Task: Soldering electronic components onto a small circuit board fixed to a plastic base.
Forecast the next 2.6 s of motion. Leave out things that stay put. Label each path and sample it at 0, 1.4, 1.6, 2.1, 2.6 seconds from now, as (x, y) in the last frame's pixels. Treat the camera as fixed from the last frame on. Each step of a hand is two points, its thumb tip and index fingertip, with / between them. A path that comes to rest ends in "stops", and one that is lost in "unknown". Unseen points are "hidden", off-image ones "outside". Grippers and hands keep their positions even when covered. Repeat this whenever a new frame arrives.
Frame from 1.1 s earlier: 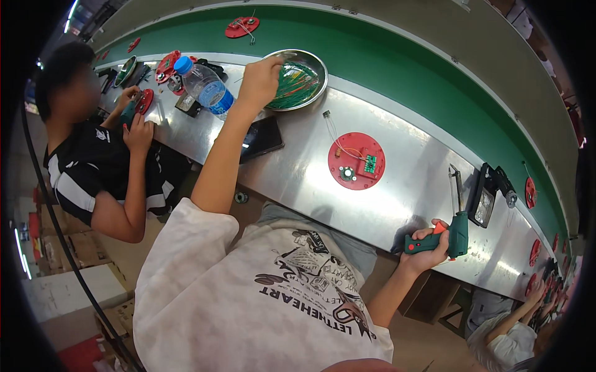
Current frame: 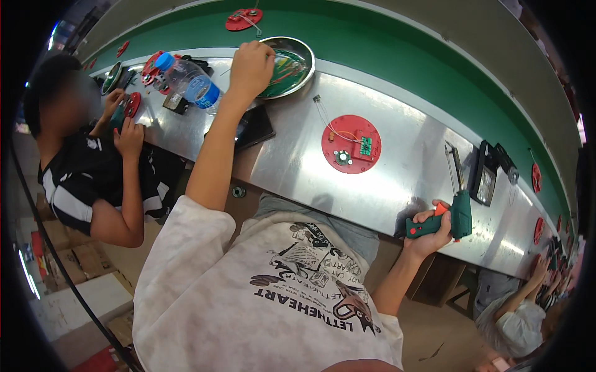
green soldering gun: (458, 212) (414, 208) (420, 210) (427, 218) (407, 216)
left hand: (269, 57)/(268, 54) (349, 145)/(349, 142) (349, 145)/(350, 141) (349, 146)/(351, 141) (349, 150)/(353, 144)
right hand: (451, 212)/(439, 201) (396, 217)/(399, 198) (401, 218)/(407, 199) (409, 224)/(417, 204) (389, 223)/(396, 203)

